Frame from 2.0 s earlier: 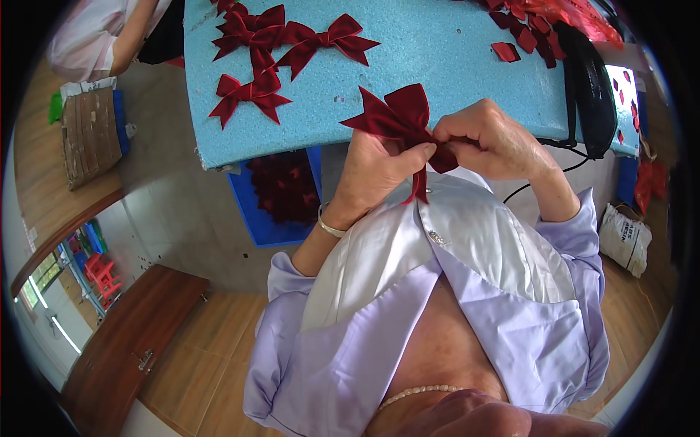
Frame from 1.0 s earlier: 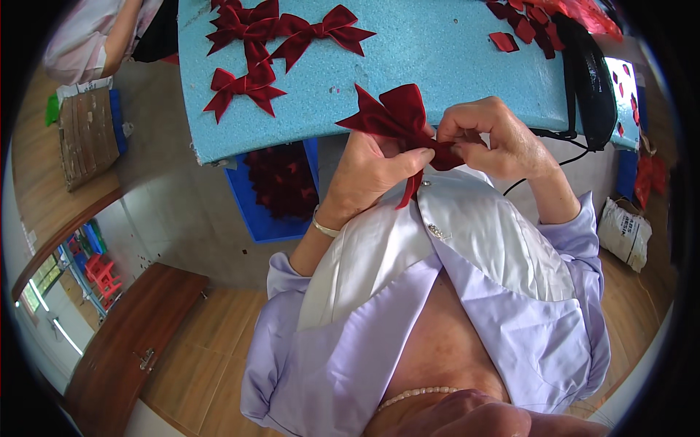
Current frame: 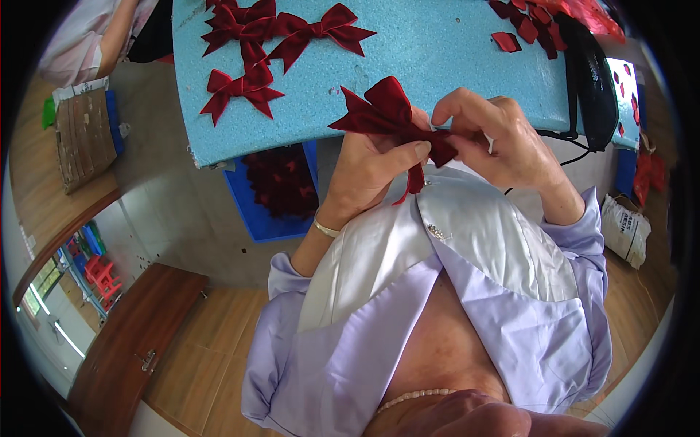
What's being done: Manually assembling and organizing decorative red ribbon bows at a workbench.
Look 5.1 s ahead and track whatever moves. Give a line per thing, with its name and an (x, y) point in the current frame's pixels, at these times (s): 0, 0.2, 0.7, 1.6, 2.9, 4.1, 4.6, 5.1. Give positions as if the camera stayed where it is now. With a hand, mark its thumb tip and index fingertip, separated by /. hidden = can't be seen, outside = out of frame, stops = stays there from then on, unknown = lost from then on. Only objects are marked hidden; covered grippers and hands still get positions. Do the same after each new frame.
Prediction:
dark red velvet ribbon bow: (413, 133) (415, 133) (422, 151) (423, 157) (393, 125) (410, 111) (423, 120) (427, 120)
left hand: (428, 150)/(422, 121) (430, 149)/(425, 122) (430, 170)/(431, 152) (436, 174)/(432, 156) (405, 123)/(401, 114) (396, 111)/(398, 105) (398, 119)/(409, 117) (399, 127)/(401, 109)
right hand: (467, 139)/(452, 126) (461, 133)/(445, 125) (466, 165)/(457, 161) (470, 168)/(459, 165) (463, 97)/(456, 118) (426, 117)/(422, 96) (433, 122)/(438, 123) (435, 123)/(432, 118)

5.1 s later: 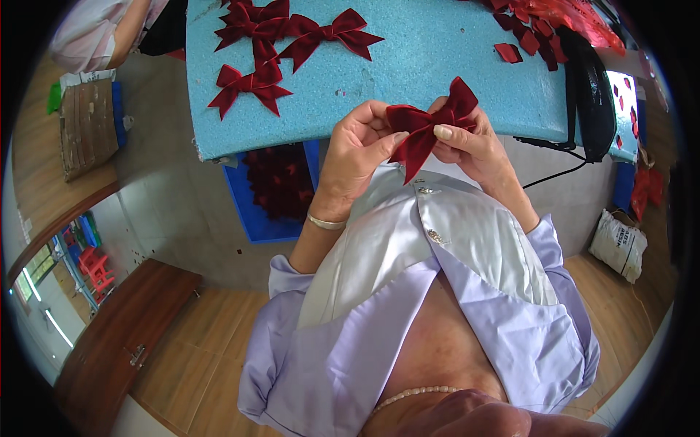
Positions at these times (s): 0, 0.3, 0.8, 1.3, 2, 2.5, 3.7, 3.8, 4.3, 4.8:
dark red velvet ribbon bow: (429, 125) (430, 130) (431, 133) (432, 126) (418, 126) (415, 125) (410, 111) (408, 108) (399, 105) (405, 110)
left hand: (402, 130)/(404, 113) (402, 127)/(402, 122) (408, 117)/(405, 116) (406, 113)/(402, 111) (418, 127)/(404, 101) (416, 124)/(403, 102) (416, 113)/(407, 90) (413, 106)/(403, 85) (406, 97)/(401, 88) (396, 103)/(396, 102)
right hand: (436, 127)/(434, 123) (431, 136)/(441, 135) (428, 144)/(440, 139) (467, 113)/(464, 89) (436, 119)/(438, 114) (418, 89)/(422, 91) (410, 80)/(420, 83) (410, 71)/(422, 79) (408, 64)/(414, 81) (402, 75)/(414, 82)

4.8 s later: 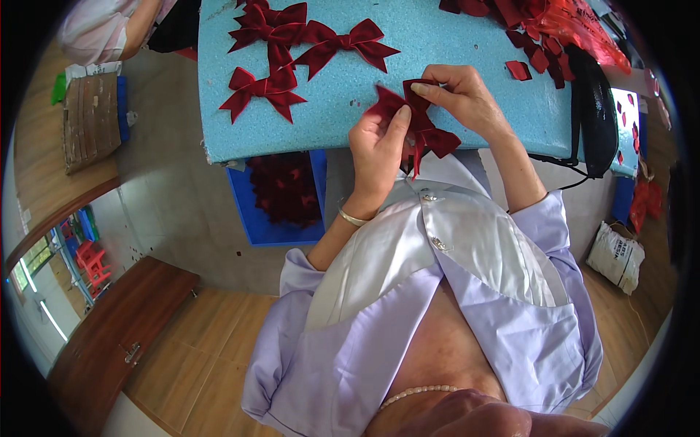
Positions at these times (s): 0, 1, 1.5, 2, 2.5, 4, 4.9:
dark red velvet ribbon bow: (418, 123) (416, 108) (415, 111) (416, 108) (417, 110) (415, 114) (414, 107)
left hand: (409, 117)/(409, 115) (430, 123)/(418, 110) (431, 123)/(421, 110) (429, 123)/(421, 107) (429, 124)/(421, 108) (415, 131)/(418, 107) (403, 129)/(405, 105)
right hand: (417, 89)/(427, 97) (425, 77)/(429, 68) (431, 56)/(439, 59) (430, 92)/(426, 93) (429, 95)/(428, 98) (442, 124)/(449, 112) (449, 116)/(451, 97)

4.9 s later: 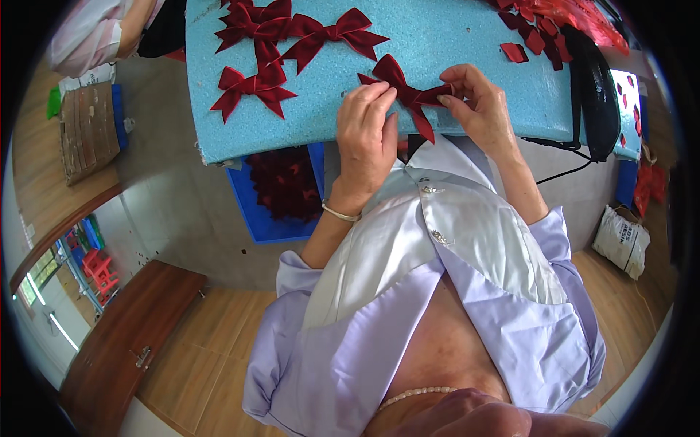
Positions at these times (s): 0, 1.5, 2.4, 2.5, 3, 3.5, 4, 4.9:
dark red velvet ribbon bow: (408, 95) (424, 103) (427, 107) (427, 107) (423, 107) (425, 107) (422, 111) (428, 114)
left hand: (398, 118)/(398, 94) (427, 106)/(419, 99) (429, 116)/(427, 104) (428, 116)/(426, 104) (427, 116)/(426, 102) (430, 112)/(428, 95) (426, 118)/(425, 101) (432, 124)/(416, 118)
right hand: (444, 102)/(445, 83) (451, 92)/(444, 91) (449, 102)/(447, 96) (450, 102)/(448, 95) (443, 101)/(437, 95) (443, 107)/(434, 90) (448, 99)/(444, 91) (434, 89)/(435, 90)

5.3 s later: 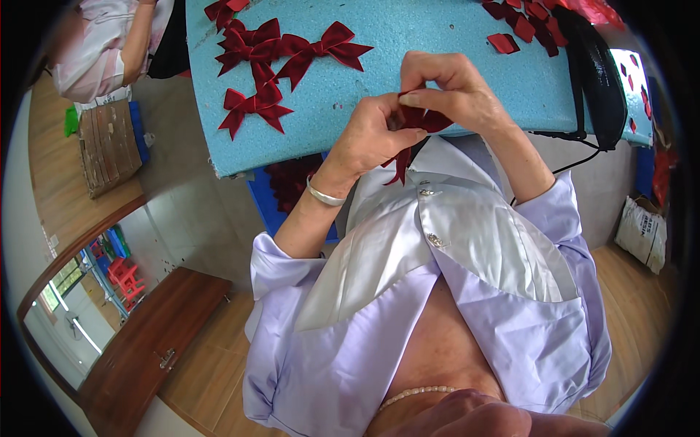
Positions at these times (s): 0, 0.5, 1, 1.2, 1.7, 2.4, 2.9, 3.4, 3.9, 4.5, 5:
dark red velvet ribbon bow: (416, 122) (420, 133) (411, 124) (412, 119) (393, 93) (404, 113) (403, 110) (400, 112) (400, 114) (400, 103) (407, 110)
left hand: (425, 134)/(422, 120) (422, 147)/(423, 131) (419, 135)/(420, 118) (414, 132)/(411, 119) (380, 108)/(370, 83) (413, 116)/(408, 101) (405, 109)/(401, 99) (401, 109)/(399, 102) (402, 109)/(399, 107) (394, 102)/(387, 100) (416, 108)/(409, 103)
right hand: (406, 98)/(411, 97) (406, 85)/(408, 82) (403, 108)/(408, 101) (402, 86)/(412, 97) (411, 79)/(409, 79) (384, 93)/(386, 84) (380, 81)/(390, 80) (402, 92)/(402, 88) (378, 83)/(383, 80) (421, 72)/(420, 75) (420, 85)/(422, 89)

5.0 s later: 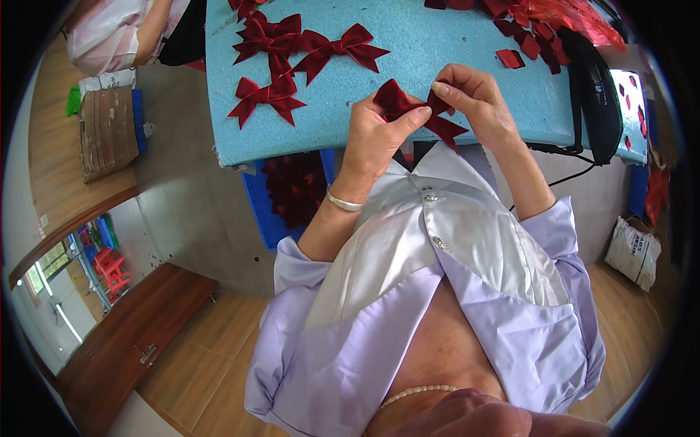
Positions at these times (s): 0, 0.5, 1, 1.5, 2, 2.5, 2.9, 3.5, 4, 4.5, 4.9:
dark red velvet ribbon bow: (420, 111) (421, 106) (426, 101) (427, 94) (426, 89) (429, 85) (426, 87) (422, 86) (422, 92) (424, 95) (430, 88)
left hand: (429, 111)/(423, 105) (422, 107)/(414, 99) (393, 90)/(394, 92) (402, 99)/(407, 104) (401, 94)/(407, 98) (380, 93)/(400, 97) (385, 84)/(396, 94) (408, 94)/(409, 91) (403, 96)/(408, 96) (393, 94)/(410, 99) (366, 97)/(377, 93)
right hand: (435, 89)/(435, 94) (439, 93)/(433, 90) (429, 109)/(429, 100) (430, 98)/(432, 93) (428, 94)/(432, 89) (432, 88)/(436, 84) (430, 91)/(433, 85) (429, 91)/(431, 83) (428, 96)/(432, 88) (429, 99)/(429, 90) (437, 91)/(435, 85)

